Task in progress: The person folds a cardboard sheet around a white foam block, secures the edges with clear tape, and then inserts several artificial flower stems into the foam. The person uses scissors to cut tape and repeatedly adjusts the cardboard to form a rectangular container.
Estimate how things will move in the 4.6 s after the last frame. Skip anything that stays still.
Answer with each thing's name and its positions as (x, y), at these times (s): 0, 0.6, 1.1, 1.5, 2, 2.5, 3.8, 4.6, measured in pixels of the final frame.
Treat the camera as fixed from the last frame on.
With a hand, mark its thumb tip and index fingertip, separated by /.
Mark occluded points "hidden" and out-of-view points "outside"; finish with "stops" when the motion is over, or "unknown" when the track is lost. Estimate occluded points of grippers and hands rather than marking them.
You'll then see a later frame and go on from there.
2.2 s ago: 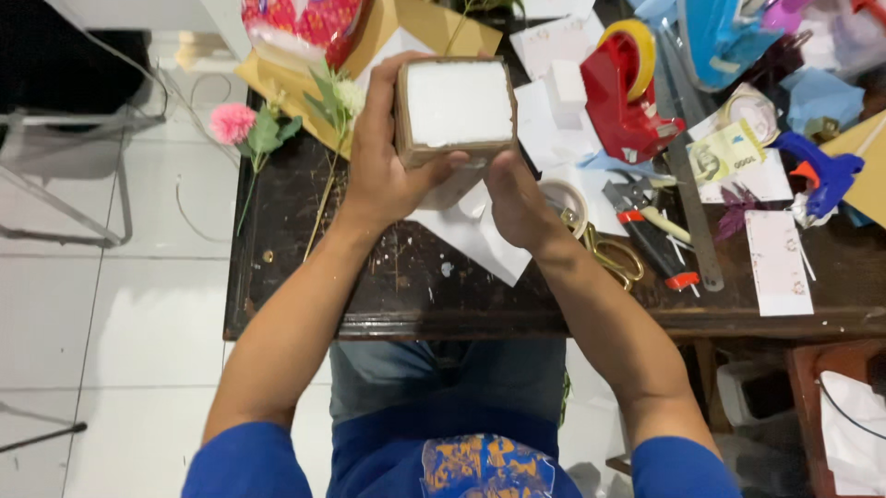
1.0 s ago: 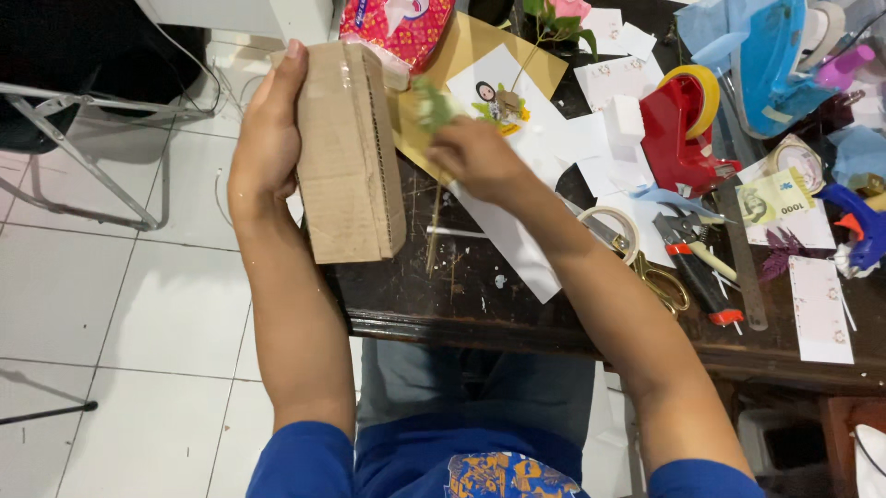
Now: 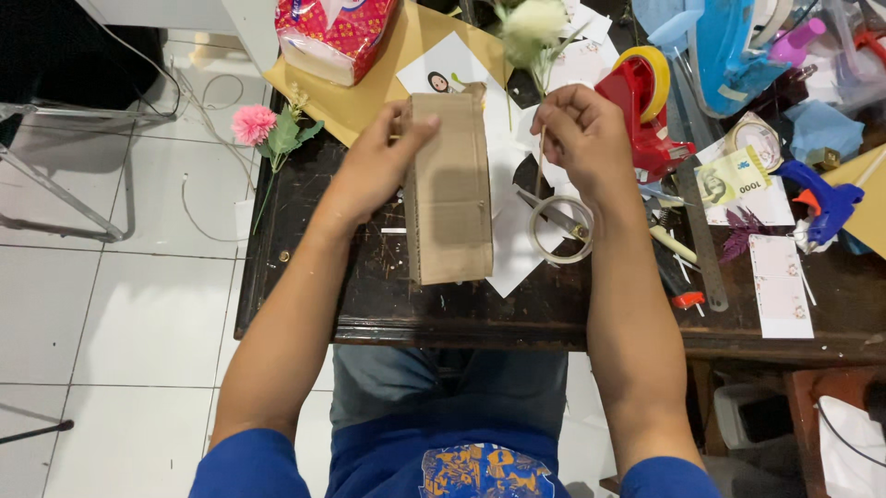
cardboard-wrapped foam block: (450, 187) (430, 202) (430, 202) (430, 202) (430, 202) (430, 202) (438, 141) (441, 167)
white artificial flower stem: (536, 53) (436, 84) (397, 42) (440, 77) (455, 93) (530, 45) (587, 60) (572, 45)
left hand: (442, 131)/(417, 117) (460, 138)/(454, 125) (443, 124)/(444, 106) (447, 128)/(434, 144) (438, 130)/(443, 135) (434, 140)/(391, 132) (476, 163)/(399, 72) (458, 159)/(435, 88)
right hand: (544, 117)/(538, 117) (462, 161)/(458, 161) (461, 170)/(456, 179) (454, 174)/(446, 181) (449, 187)/(444, 190) (501, 132)/(498, 140) (614, 17)/(600, 26) (582, 25)/(575, 33)

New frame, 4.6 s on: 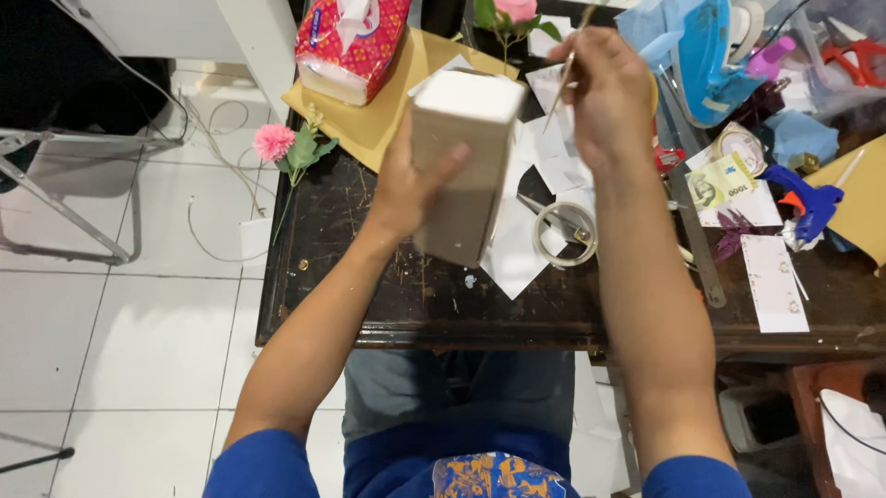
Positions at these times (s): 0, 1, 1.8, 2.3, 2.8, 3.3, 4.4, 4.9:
cardboard-wrapped foam block: (462, 166) (482, 185) (489, 189) (482, 184) (482, 182) (481, 185) (471, 182) (471, 183)
white artificial flower stem: (570, 61) (528, 6) (527, 51) (537, 14) (529, 23) (533, 23) (522, 18) (523, 29)
left hand: (472, 163)/(447, 102) (481, 168)/(461, 130) (481, 168)/(464, 135) (476, 166)/(460, 133) (476, 172)/(457, 129) (473, 168)/(453, 122) (467, 161)/(451, 135) (465, 158)/(447, 134)
right hand: (577, 43)/(572, 51) outside/(523, 15) (509, 57)/(508, 76) (487, 111)/(503, 117) (491, 120)/(510, 110) (491, 95)/(505, 85) (490, 75)/(493, 91) (484, 84)/(489, 87)

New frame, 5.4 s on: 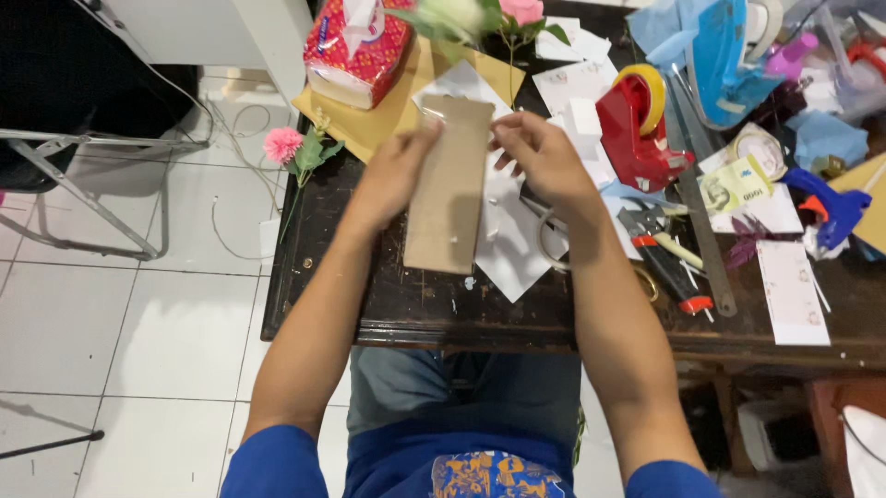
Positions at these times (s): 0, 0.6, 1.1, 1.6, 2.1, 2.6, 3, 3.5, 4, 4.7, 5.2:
cardboard-wrapped foam block: (448, 184) (455, 197) (455, 197) (447, 169) (481, 209) (462, 171) (468, 169) (482, 172) (497, 170) stops
white artificial flower stem: (454, 19) (457, 54) (457, 54) (434, 43) (462, 65) (471, 12) (474, 6) (487, 10) (502, 8) (497, 8) (491, 8)
pink pompom flower stem: (302, 152) (299, 157) (427, 57) (566, 36) (581, 51) (594, 10) (569, 2) (562, 12) (605, 18) (580, 19) (575, 20)
left hand: (442, 128)/(436, 143) (303, 202)/(293, 200) (464, 125)/(458, 125) (458, 113)/(401, 84) (495, 149)/(477, 130) (491, 122)/(468, 99) (494, 126)/(472, 99) (502, 129)/(476, 103) stops
right hand: (499, 139)/(495, 131) (490, 148)/(499, 136) (480, 157)/(471, 150) (543, 116)/(544, 115) (534, 114)/(532, 111) (569, 54)/(574, 62) (535, 61)/(539, 68) (522, 93)/(530, 95) (548, 72)/(551, 83) (528, 91)/(536, 102) (539, 76)/(535, 86)

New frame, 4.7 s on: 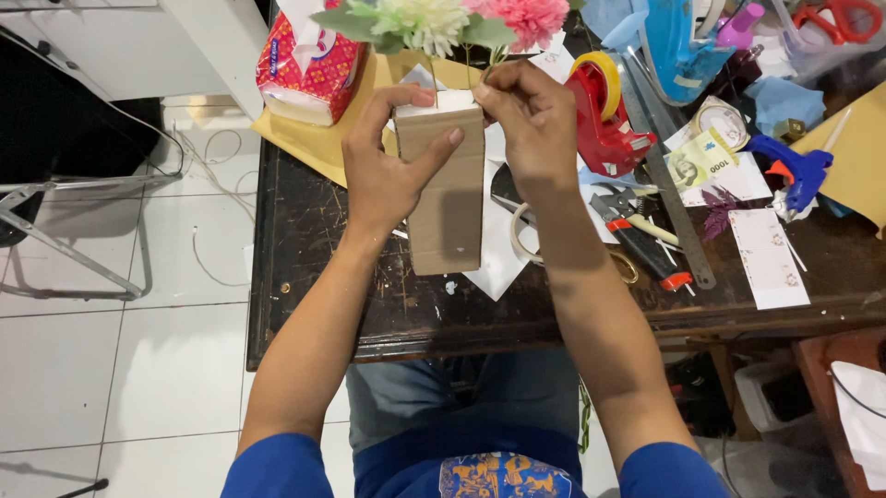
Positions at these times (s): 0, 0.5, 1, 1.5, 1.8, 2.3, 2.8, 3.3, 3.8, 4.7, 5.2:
cardboard-wrapped foam block: (443, 184) (443, 186) (440, 177) (395, 164) (424, 153) (424, 155) (432, 166) (488, 183) stops
white artificial flower stem: (422, 25) (421, 27) (411, 10) (400, 18) (394, 22) (385, 29) (437, 15) (509, 3) (508, 4) (508, 7) (511, 12)
pink pompom flower stem: (515, 24) (511, 26) (492, 20) (428, 22) (395, 24) (337, 26) (373, 18) (415, 21) (416, 21) (418, 20) (422, 23)
pink artificial rose stem: hidden hidden hidden (473, 33) (478, 40) (542, 22) (566, 13) outside outside outside (632, 11)
left hand: (459, 138)/(431, 115) (456, 135)/(429, 114) (451, 141)/(415, 98) (396, 109)/(355, 91) (381, 93)/(407, 87) (387, 111)/(429, 116) (411, 123)/(404, 112) (472, 167)/(452, 118) stops
right hand: (479, 97)/(488, 107) (487, 82)/(484, 92) (487, 80)/(484, 79) (485, 130)/(489, 134) (502, 129)/(499, 128) (480, 113)/(485, 118) (509, 92)/(518, 98) (576, 37)/(552, 59) (559, 73)/(539, 99) (546, 89)/(544, 95) (551, 97)/(543, 103)

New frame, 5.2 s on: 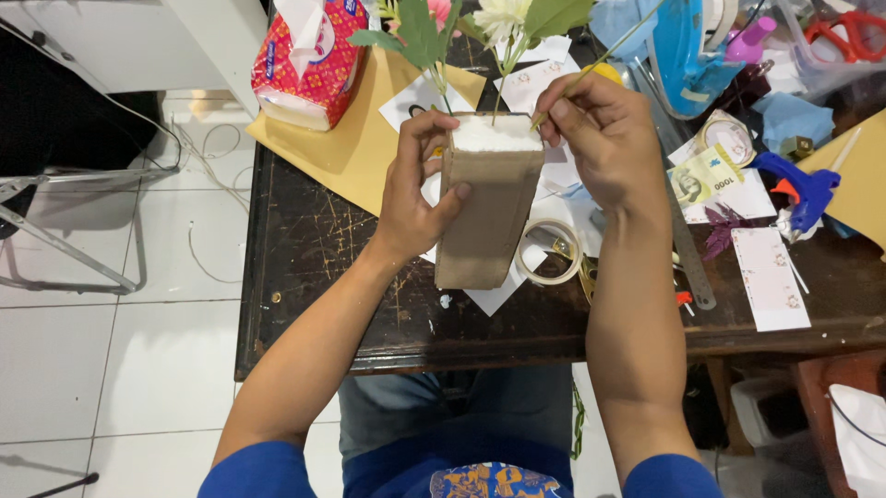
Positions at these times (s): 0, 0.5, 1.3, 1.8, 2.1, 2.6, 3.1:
white artificial flower stem: (512, 24) (508, 35) (503, 35) (509, 41) (505, 30) (504, 34) (490, 37)
pink pompom flower stem: (418, 32) (418, 38) (413, 34) (418, 50) (410, 38) (411, 42) (401, 41)
pink artificial rose stem: (640, 25) (626, 34) (598, 42) (626, 46) (620, 33) (604, 38) (569, 38)
right hand: (552, 110)/(544, 116) (555, 104)/(552, 108) (534, 121)/(531, 132) (586, 73)/(568, 89) (594, 71)/(567, 98) (578, 79)/(549, 120) (539, 94)/(518, 108)

